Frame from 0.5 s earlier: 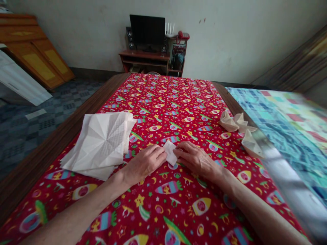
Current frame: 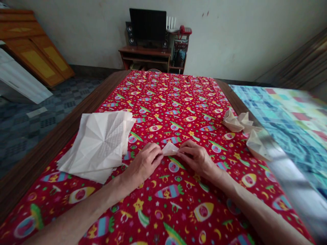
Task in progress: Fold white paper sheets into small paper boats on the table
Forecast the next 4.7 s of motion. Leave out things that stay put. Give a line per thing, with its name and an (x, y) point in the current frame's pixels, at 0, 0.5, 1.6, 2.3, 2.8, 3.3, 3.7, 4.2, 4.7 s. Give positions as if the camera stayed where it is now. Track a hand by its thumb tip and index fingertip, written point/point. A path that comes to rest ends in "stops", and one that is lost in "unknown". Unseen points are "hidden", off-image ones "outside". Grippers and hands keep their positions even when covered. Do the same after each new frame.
small folded white paper boat: (170, 149) (169, 149) (169, 147) (169, 149) (166, 149) (166, 147) (170, 144) (172, 151) (175, 155)
left hand: (162, 154)/(163, 157) (161, 151)/(159, 155) (168, 167)/(176, 152) (157, 160)/(162, 152) (160, 151)/(167, 145) (163, 150)/(165, 134) (168, 147)/(173, 133) (164, 150)/(174, 141) (172, 159)/(175, 156)
right hand: (178, 154)/(177, 156) (177, 151)/(182, 154) (179, 168)/(169, 154) (179, 163)/(175, 155) (172, 153)/(172, 149) (172, 149)/(175, 151) (175, 150)/(174, 149) (178, 151)/(178, 153) (183, 159)/(178, 154)

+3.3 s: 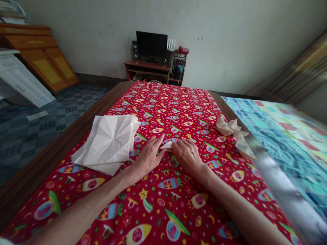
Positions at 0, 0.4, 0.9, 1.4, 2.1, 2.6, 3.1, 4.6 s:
small folded white paper boat: (168, 146) (171, 143) (172, 150) (175, 153) stops
left hand: (165, 149)/(167, 134) (170, 146)/(174, 134) (166, 149)/(174, 141) (172, 157)/(175, 154) (170, 153)/(169, 156) (174, 151)/(168, 153) (169, 151)/(165, 152) (174, 154)/(169, 157)
right hand: (173, 148)/(175, 150) (175, 148)/(174, 148) (178, 151)/(178, 153) (182, 157)/(177, 153) (181, 154)/(180, 159) (178, 153)/(182, 157) (181, 154)/(184, 157) (182, 156)/(179, 158)

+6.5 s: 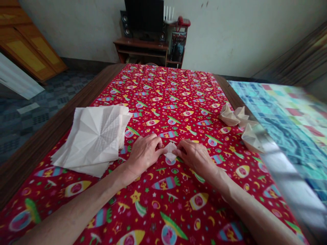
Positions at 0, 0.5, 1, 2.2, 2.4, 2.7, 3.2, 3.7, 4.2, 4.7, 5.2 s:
small folded white paper boat: (171, 151) (171, 150) (173, 155) (173, 136) (174, 137) (171, 140) (175, 145) (171, 146) (172, 146) (174, 146) (171, 146)
left hand: (166, 150)/(160, 149) (166, 143)/(163, 146) (173, 148)/(172, 149) (156, 130)/(157, 132) (155, 132)/(155, 135) (153, 135)/(153, 139) (172, 156)/(181, 145) (174, 162)/(179, 149) (165, 162)/(173, 149) (160, 159)/(168, 149) (161, 145)/(163, 139)
right hand: (175, 150)/(180, 151) (178, 151)/(182, 154) (177, 149)/(177, 149) (192, 139)/(190, 141) (193, 139)/(191, 141) (189, 140)/(188, 145) (187, 142)/(187, 146) (181, 156)/(172, 147) (180, 161)/(173, 151) (187, 159)/(180, 152) (183, 152)/(181, 143)

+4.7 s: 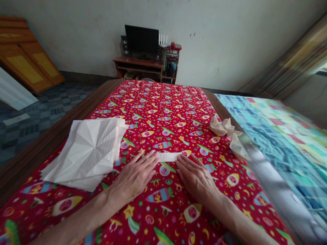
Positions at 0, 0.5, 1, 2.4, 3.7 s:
small folded white paper boat: (168, 157) (165, 157) (162, 148) (164, 162) (221, 123)
left hand: (154, 170)/(162, 160) (155, 156)/(158, 150) (153, 143)/(153, 136) (166, 153)/(164, 144) (160, 155)/(165, 153)
right hand: (180, 169)/(174, 162) (177, 162)/(174, 153) (176, 155)/(177, 159) (170, 159)/(171, 158) (227, 120)/(225, 122)

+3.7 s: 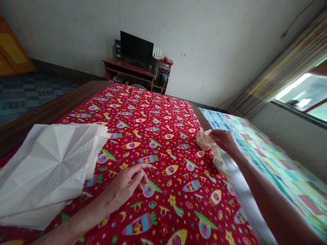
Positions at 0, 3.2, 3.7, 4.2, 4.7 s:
creased white paper sheet: (56, 162) (56, 162) (57, 163) (84, 169) (118, 176)
left hand: (145, 171)/(151, 168) (69, 197)/(79, 170) (57, 189)/(70, 169) unknown
right hand: (211, 136)/(209, 137) (164, 177)/(168, 184) stops

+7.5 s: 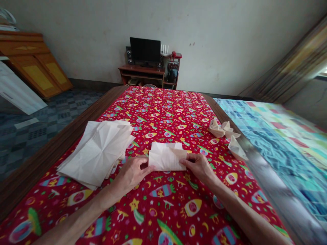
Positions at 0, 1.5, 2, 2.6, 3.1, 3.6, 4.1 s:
creased white paper sheet: (167, 156) (164, 162) (165, 162) (166, 160) (170, 161) (170, 157) (170, 156)
creased white paper sheet: (168, 161) hidden hidden (108, 151) stops
right hand: (180, 161)/(185, 167) (178, 176)/(174, 176) (177, 175)/(174, 177) (179, 173)/(175, 175) (187, 173)/(184, 178) (184, 162)/(188, 170) (185, 159)/(189, 167)

